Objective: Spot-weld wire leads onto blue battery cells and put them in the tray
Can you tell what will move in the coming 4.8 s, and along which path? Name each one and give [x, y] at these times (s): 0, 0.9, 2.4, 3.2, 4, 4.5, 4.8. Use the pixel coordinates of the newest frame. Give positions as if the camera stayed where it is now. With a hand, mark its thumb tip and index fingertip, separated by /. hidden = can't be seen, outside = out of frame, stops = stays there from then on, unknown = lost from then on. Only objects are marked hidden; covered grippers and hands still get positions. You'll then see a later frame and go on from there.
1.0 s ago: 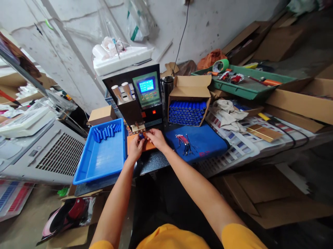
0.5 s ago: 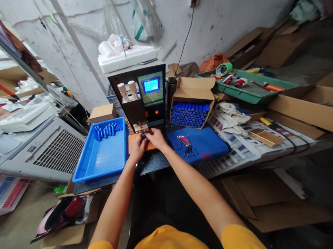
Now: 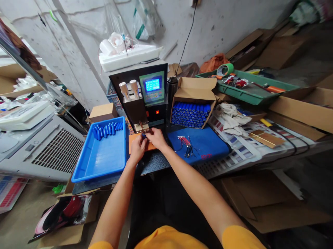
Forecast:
blue battery cell: [144, 136] [143, 137] [207, 110] hidden hidden hidden hidden
thin wire lead: hidden hidden hidden hidden [186, 126] [156, 144] [153, 145]
left hand: [146, 138]/[148, 137] [146, 139]/[147, 136] [151, 146]/[150, 143] [150, 145]/[149, 143] [156, 147]/[156, 143] [156, 150]/[154, 146] [152, 148]/[154, 147]
right hand: [146, 132]/[145, 134] [145, 132]/[146, 135] [206, 114]/[204, 107] [189, 137]/[190, 139] [186, 121]/[185, 127] [156, 133]/[157, 137] [155, 135]/[156, 139]

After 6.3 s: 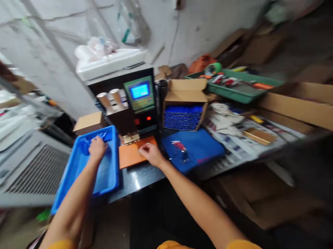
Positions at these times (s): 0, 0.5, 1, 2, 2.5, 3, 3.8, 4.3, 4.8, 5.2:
blue battery cell: hidden [102, 147] [137, 147] [136, 146] [136, 146] [136, 146] [138, 147] [142, 147] stops
thin wire lead: [140, 149] [141, 150] [147, 145] [138, 142] [137, 142] [138, 142] hidden hidden hidden hidden
left hand: [110, 137]/[106, 140] [104, 145]/[103, 147] [141, 149]/[140, 148] [139, 148]/[139, 142] [139, 148]/[139, 142] [139, 148]/[139, 143] [135, 158]/[138, 157] [138, 156]/[140, 157] [137, 150]/[139, 147] [142, 149]/[142, 146]
right hand: [140, 150]/[141, 151] [140, 150]/[141, 150] [146, 141]/[148, 144] [138, 142]/[136, 142] [137, 141]/[137, 142] [138, 142]/[138, 143] [141, 144]/[144, 149] [139, 151]/[142, 154] [141, 152]/[144, 154] [145, 149]/[148, 152]

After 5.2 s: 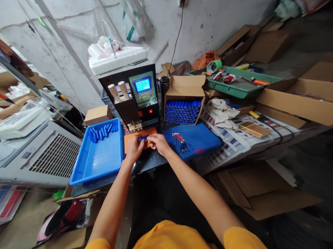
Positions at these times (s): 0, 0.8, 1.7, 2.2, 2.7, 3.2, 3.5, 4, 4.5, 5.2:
blue battery cell: [143, 138] [139, 135] [138, 135] [138, 135] [139, 135] [139, 136] [139, 137] [143, 139] [167, 128] hidden
left hand: [144, 139]/[143, 136] [142, 137]/[140, 135] [142, 137]/[140, 135] [141, 137]/[140, 134] [141, 137]/[140, 134] [142, 137]/[141, 135] [142, 139]/[141, 137] [144, 141]/[143, 138] [166, 129]/[169, 123] [189, 106]/[195, 104]
right hand: [146, 138]/[149, 140] [142, 131]/[145, 134] [141, 131]/[142, 135] [140, 131]/[141, 134] [140, 131]/[141, 134] [140, 132]/[141, 135] [142, 137]/[143, 138] [147, 141]/[146, 138] [196, 133]/[194, 130] [197, 136]/[195, 135]

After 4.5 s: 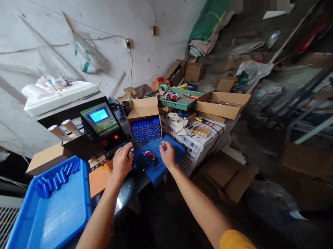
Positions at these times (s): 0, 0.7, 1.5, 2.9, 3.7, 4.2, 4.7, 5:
thin wire lead: hidden hidden hidden [147, 144] [150, 140] [137, 154] [119, 170] [106, 179]
left hand: [131, 151]/[133, 144] [149, 123]/[154, 120] [147, 136]/[148, 131] [130, 188]/[132, 184] [131, 188]/[133, 184] [128, 180]/[128, 175] [114, 178]/[117, 176] [108, 181]/[111, 184]
right hand: [161, 146]/[160, 143] [164, 148]/[162, 147] [163, 147]/[161, 147] [145, 142]/[146, 143] [150, 134]/[151, 136] [136, 146]/[137, 148] [116, 164]/[119, 165] [107, 180]/[109, 180]

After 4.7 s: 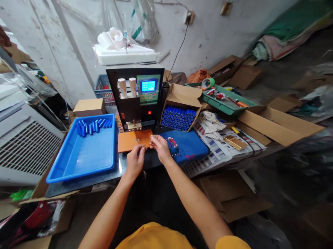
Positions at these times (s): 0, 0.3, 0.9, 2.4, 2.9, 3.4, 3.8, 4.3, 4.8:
thin wire lead: [150, 143] [137, 145] [137, 137] [138, 131] [137, 131] [137, 131] [137, 131] hidden hidden
left hand: [144, 148]/[145, 147] [139, 148]/[139, 151] [100, 125]/[94, 122] [138, 138]/[138, 134] [138, 137]/[137, 134] [138, 137]/[137, 133] [138, 137]/[137, 134] [138, 137]/[137, 134] [132, 142]/[133, 140]
right hand: [150, 137]/[151, 139] [139, 146]/[139, 147] [137, 139]/[137, 140] [140, 131]/[140, 133] [138, 131]/[137, 132] [138, 131]/[137, 132] [137, 131]/[136, 131] [140, 134]/[142, 139] [142, 132]/[144, 138]

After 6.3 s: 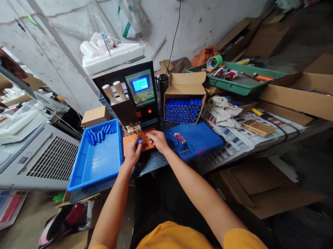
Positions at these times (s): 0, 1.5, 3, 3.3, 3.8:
blue battery cell: [139, 141] [138, 137] [141, 140] [144, 142] [189, 104]
left hand: [141, 143]/[141, 136] [141, 139]/[141, 138] [142, 142]/[142, 139] [145, 144]/[143, 139] [148, 146]/[147, 143]
right hand: [146, 133]/[149, 138] [138, 133]/[139, 136] [142, 139]/[141, 142] [147, 141]/[146, 144] [186, 109]/[185, 103]

